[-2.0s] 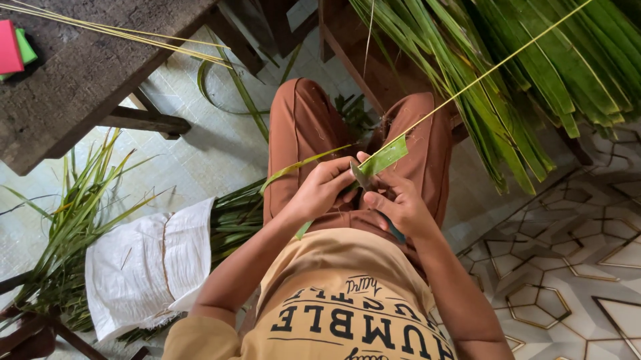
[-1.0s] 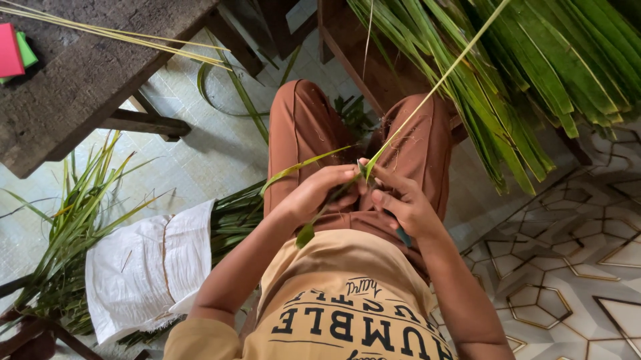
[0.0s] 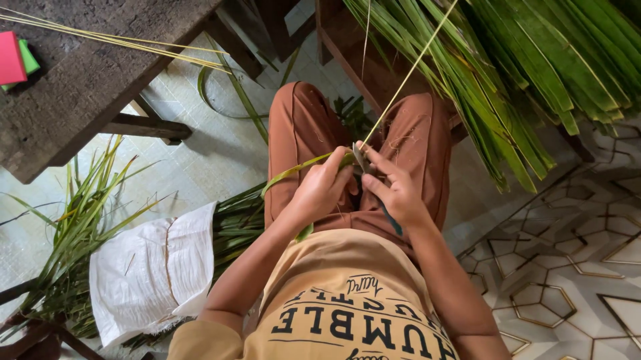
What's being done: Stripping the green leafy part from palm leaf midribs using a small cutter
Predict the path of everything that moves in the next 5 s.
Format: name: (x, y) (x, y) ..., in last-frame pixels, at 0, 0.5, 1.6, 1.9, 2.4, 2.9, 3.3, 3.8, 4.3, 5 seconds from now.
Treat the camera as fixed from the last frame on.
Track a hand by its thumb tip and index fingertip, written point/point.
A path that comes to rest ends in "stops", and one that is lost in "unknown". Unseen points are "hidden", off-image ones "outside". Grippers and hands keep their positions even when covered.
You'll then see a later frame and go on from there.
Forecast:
small blue-handled knife: (378, 192) (402, 182) (391, 202) (394, 205) (377, 208) (394, 206) (392, 192) (378, 209) (382, 209) (385, 209)
palm leaf midrib: (396, 96) (405, 106) (396, 106) (418, 106) (405, 103) (414, 107) (418, 107) (420, 105) (417, 107) (425, 109)
left hand: (346, 170)/(354, 161) (348, 184)/(357, 185) (344, 180)/(350, 194) (347, 178)/(349, 196) (347, 179)/(352, 190) (354, 188)/(360, 183) (346, 181)/(354, 191) (349, 190)/(356, 189) (345, 189)/(352, 190) (344, 194)/(349, 196)
right hand: (361, 177)/(360, 142) (393, 158)/(391, 125) (378, 184)/(377, 146) (384, 181)/(381, 146) (364, 193)/(360, 159) (376, 189)/(373, 144) (386, 180)/(381, 147) (362, 199)/(357, 163) (371, 194)/(360, 162) (374, 193)/(365, 164)

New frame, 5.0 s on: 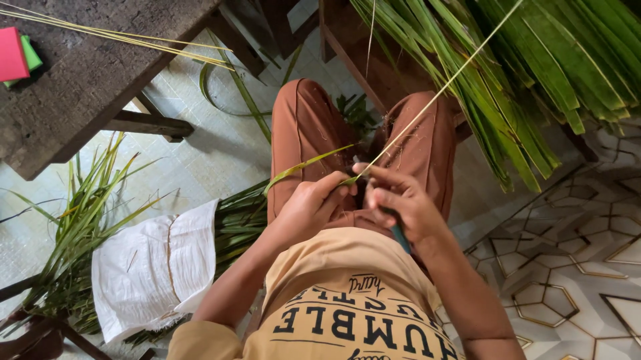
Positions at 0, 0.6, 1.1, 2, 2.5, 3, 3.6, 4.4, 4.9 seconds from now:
small blue-handled knife: (386, 208) (388, 211) (383, 216) (404, 202) (416, 193) (401, 211) (418, 190) (381, 210) (382, 204)
palm leaf midrib: (427, 107) (436, 111) (442, 108) (425, 107) (446, 104) (422, 107) (437, 107) (414, 101) (445, 102)
left hand: (345, 192)/(350, 194) (341, 192)/(345, 184) (343, 190)/(351, 181) (344, 188)/(352, 194) (342, 189)/(347, 198) (346, 185)/(352, 177) (342, 191)/(351, 186) (355, 179)/(359, 173) (357, 176)/(360, 187)
right hand: (375, 191)/(366, 162) (378, 190)/(369, 160) (405, 170)/(394, 139) (396, 177)/(388, 142) (413, 167)/(403, 133) (383, 183)/(373, 150) (416, 160)/(407, 124) (372, 196)/(369, 162) (366, 197)/(365, 192)

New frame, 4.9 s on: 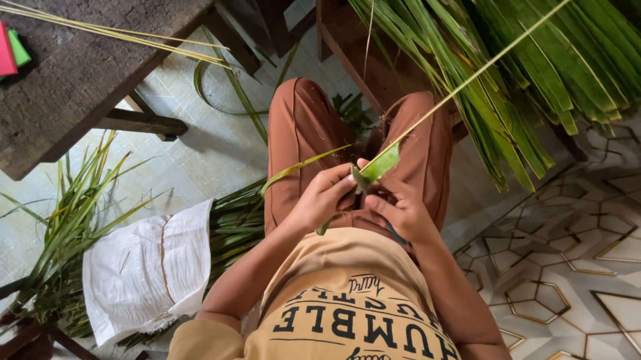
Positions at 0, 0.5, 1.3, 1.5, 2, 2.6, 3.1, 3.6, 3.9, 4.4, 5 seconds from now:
small blue-handled knife: (379, 205) (387, 207) (412, 168) (386, 196) (391, 189) (380, 205) (418, 194) (394, 210) (415, 196) (415, 198) (400, 207)
palm leaf midrib: (441, 104) (430, 104) (394, 100) (401, 96) (410, 102) (397, 103) (409, 110) (412, 107) (422, 108) (436, 109) (423, 107)
left hand: (354, 177)/(357, 188) (366, 200)/(370, 180) (339, 179)/(349, 159) (348, 169)/(358, 162) (353, 178)/(365, 177) (347, 174)/(356, 181) (346, 187)/(355, 195) (346, 180)/(356, 188) (343, 194)/(353, 194) (347, 197)/(358, 185) (342, 195)/(358, 192)
right hand: (363, 198)/(362, 194) (376, 193)/(372, 164) (401, 147)/(404, 114) (369, 172)/(371, 138) (381, 173)/(379, 141) (364, 195)/(361, 156) (408, 165)/(411, 128) (380, 194)/(378, 161) (406, 176)/(404, 142) (412, 167)/(411, 134) (388, 183)/(381, 153)

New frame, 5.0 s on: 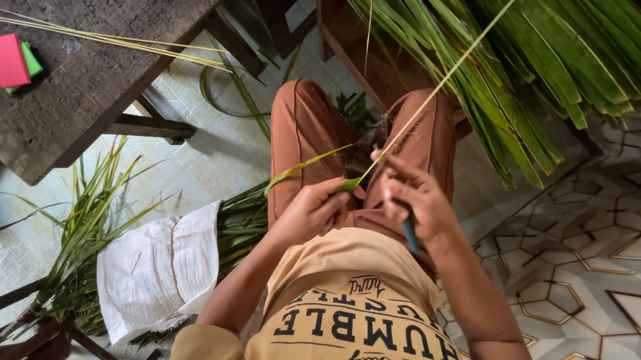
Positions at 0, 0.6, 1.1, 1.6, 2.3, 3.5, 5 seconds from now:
small blue-handled knife: (402, 207) (403, 207) (384, 210) (405, 207) (391, 213) (418, 202) (376, 208)
palm leaf midrib: (424, 106) (432, 106) (431, 106) (416, 106) (422, 104) (423, 106) (311, 149)
left hand: (343, 195)/(360, 192) (343, 193)/(355, 175) (343, 190)/(356, 172) (341, 193)/(357, 187) (344, 191)/(353, 197) (343, 196)/(354, 190) (344, 150)/(341, 143)
right hand: (390, 183)/(382, 152) (389, 178)/(382, 147) (373, 191)/(366, 159) (392, 176)/(387, 144) (379, 195)/(370, 161) (413, 165)/(413, 126) (368, 195)/(366, 159)

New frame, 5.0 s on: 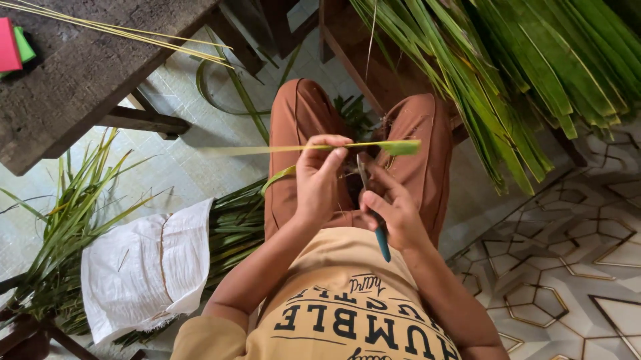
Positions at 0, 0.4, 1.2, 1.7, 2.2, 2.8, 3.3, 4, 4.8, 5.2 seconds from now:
small blue-handled knife: (374, 208) (392, 200) (391, 196) (416, 176) (408, 164) (416, 152) (399, 169) (375, 179) (376, 187) (396, 170)
palm leaf midrib: (311, 148) (342, 157) (375, 166) (370, 184) (359, 181) (352, 157) (318, 139) (362, 137) (366, 143) (359, 163)
left hand: (343, 149)/(340, 143) (358, 185)/(354, 178) (367, 184)/(374, 169) (356, 200)/(366, 184) (337, 206)/(346, 191) (325, 188)/(333, 175) (300, 164)/(307, 152) (340, 167)/(346, 157) (344, 167)/(348, 162) (343, 188)/(347, 181)
right hand: (367, 195)/(364, 159) (391, 175)/(386, 149) (376, 185)/(373, 174) (405, 161)/(436, 111) (396, 152)/(419, 99) (411, 132)/(416, 102) (392, 137)/(381, 115) (366, 159)/(369, 130) (368, 171)/(369, 142) (388, 151)/(395, 117)

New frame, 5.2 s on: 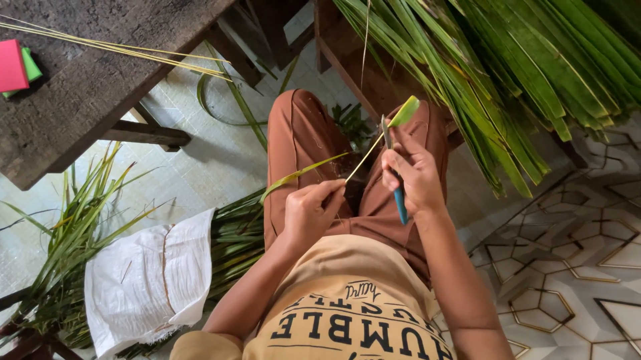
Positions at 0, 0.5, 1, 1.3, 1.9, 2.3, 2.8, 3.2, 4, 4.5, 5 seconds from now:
small blue-handled knife: (395, 172) (395, 165) (409, 161) (403, 159) (376, 182) (380, 197) (393, 193) (384, 207) (378, 208) (381, 207) (400, 203)
palm leaf midrib: (358, 167) (359, 174) (349, 175) (348, 176) (354, 142) (368, 144) (365, 155) (373, 150) (378, 148) (377, 149) (378, 155)
left hand: (341, 192)/(345, 185) (341, 202)/(347, 196) (328, 205)/(333, 198) (329, 206)/(330, 199) (334, 178)/(337, 174) (341, 184)/(346, 179) (338, 194)/(344, 195) (343, 188)/(349, 191) (345, 185)/(345, 184) (343, 186)/(342, 185) (345, 194)/(346, 191)
right hand: (386, 154)/(392, 120) (386, 149)/(417, 101) (398, 145)/(409, 108) (395, 140)/(401, 109) (366, 162)/(370, 123) (369, 179)/(364, 146) (381, 172)/(376, 135) (369, 193)/(366, 158) (366, 200)/(362, 165) (365, 193)/(362, 158) (386, 178)/(381, 141)

